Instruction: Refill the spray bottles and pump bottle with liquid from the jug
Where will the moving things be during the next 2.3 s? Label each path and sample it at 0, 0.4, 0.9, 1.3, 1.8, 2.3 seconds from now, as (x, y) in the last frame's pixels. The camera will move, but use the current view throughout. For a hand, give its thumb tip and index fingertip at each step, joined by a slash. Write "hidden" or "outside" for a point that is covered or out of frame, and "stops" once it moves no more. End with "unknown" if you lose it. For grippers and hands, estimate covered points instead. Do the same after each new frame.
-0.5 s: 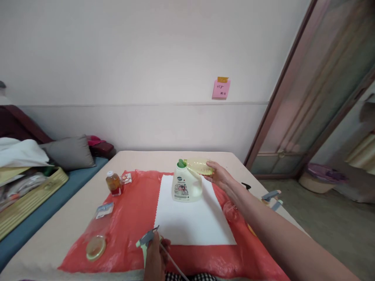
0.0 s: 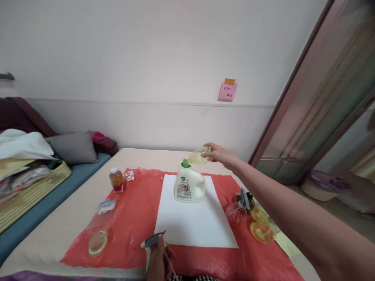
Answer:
yellow spray bottle: (199, 157) (194, 153) (190, 150) (205, 159) (223, 237) (227, 246)
gray and green spray head of yellow bottle: (152, 241) (149, 244) (148, 248) (140, 238) (125, 219) (139, 233)
left hand: (162, 235)/(169, 254) (159, 239)/(168, 261) (160, 241)/(169, 263) unknown
right hand: (200, 154)/(202, 147) (193, 153)/(197, 143) (193, 156)/(189, 141) (208, 161)/(214, 151) (247, 243)/(237, 225) (253, 264)/(241, 233)

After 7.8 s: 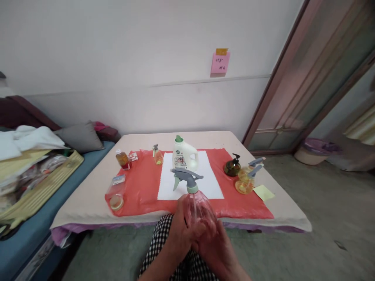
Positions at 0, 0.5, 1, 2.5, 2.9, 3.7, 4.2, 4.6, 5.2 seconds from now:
pink spray bottle: (199, 215) (191, 219) (183, 222) (186, 196) (199, 167) (190, 134) (182, 128) (180, 128) (196, 144)
gray and green spray head of pink bottle: (186, 178) (167, 194) (160, 189) (143, 170) (121, 175) (138, 187) (137, 188) (134, 188) (132, 179)
left hand: (203, 221)/(192, 193) (176, 200)/(180, 200) (169, 193)/(176, 195) (155, 168)/(160, 169) (132, 171)/(136, 171) (147, 189)/(146, 189) (147, 189)/(147, 190) (144, 189)/(145, 189) (142, 179)/(148, 181)

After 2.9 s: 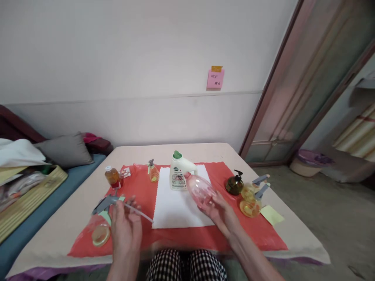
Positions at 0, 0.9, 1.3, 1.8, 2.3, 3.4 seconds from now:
pink spray bottle: (201, 191) (188, 150) (179, 144) (177, 144) (195, 163) (179, 230)
gray and green spray head of pink bottle: (106, 206) (125, 218) (122, 220) (118, 223) (116, 214) hidden
left hand: (121, 199)/(126, 198) (138, 220)/(137, 219) (138, 221)/(139, 221) (135, 222)/(136, 221) (133, 212)/(141, 211) unknown
right hand: (211, 195)/(209, 188) (191, 147)/(192, 136) (182, 146)/(175, 134) (182, 147)/(173, 135) (201, 162)/(204, 158) (188, 238)/(192, 212)

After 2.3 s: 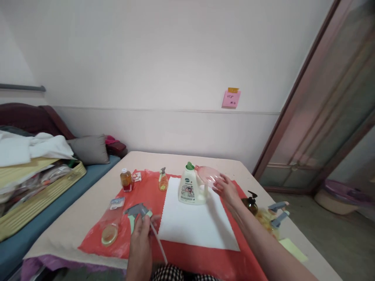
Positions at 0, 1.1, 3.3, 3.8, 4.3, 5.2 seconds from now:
pink spray bottle: (209, 176) (191, 240) hidden (155, 189) stops
gray and green spray head of pink bottle: (137, 212) hidden hidden (151, 178) stops
ribbed yellow spray bottle: (270, 228) (270, 228) (270, 228) (270, 228) (268, 233) (221, 276)
blue-gray spray head: (279, 219) (279, 219) (279, 219) (279, 219) (281, 217) (203, 226)
right hand: (215, 177)/(217, 173) (200, 251)/(205, 226) (248, 261)/(243, 262) (264, 241)/(283, 240) (259, 231)/(274, 228) (240, 266)/(211, 249)

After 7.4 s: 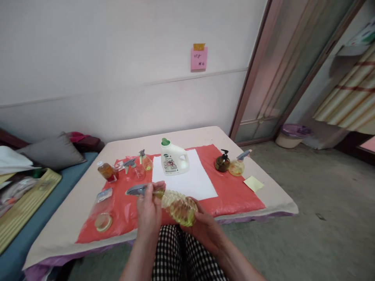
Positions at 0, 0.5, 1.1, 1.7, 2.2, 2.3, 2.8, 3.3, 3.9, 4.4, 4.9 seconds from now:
ribbed yellow spray bottle: (179, 207) (194, 182) (181, 143) (169, 132) (165, 130) (167, 130) (185, 162) (190, 180) (176, 189) (175, 193) (169, 205)
blue-gray spray head: (125, 197) (107, 204) (105, 213) (107, 213) (105, 214) (106, 213) (113, 204) (120, 192) (140, 187) (140, 187) (135, 195)
right hand: (194, 210)/(188, 198) (205, 185)/(200, 177) (185, 137)/(186, 135) (166, 127)/(170, 121) (160, 129)/(165, 119) (162, 129)/(168, 119) (195, 158)/(191, 164) (201, 176)/(197, 175) (191, 186)/(188, 181) (187, 193)/(184, 189) (179, 213)/(181, 191)

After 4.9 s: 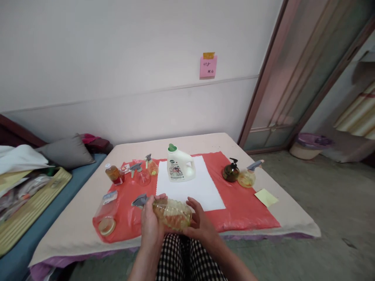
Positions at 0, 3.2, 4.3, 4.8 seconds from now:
ribbed yellow spray bottle: (174, 214) (144, 190) stops
blue-gray spray head: (140, 201) (134, 182) stops
dark green pump bottle: (231, 173) (206, 188) (188, 217) (186, 214)
left hand: (154, 195)/(158, 198) (201, 206)/(189, 188) (174, 195)/(180, 194) (170, 193)/(177, 192)
right hand: (184, 224)/(187, 200) (201, 185)/(202, 176) (201, 239)/(201, 207) (198, 226)/(196, 204)

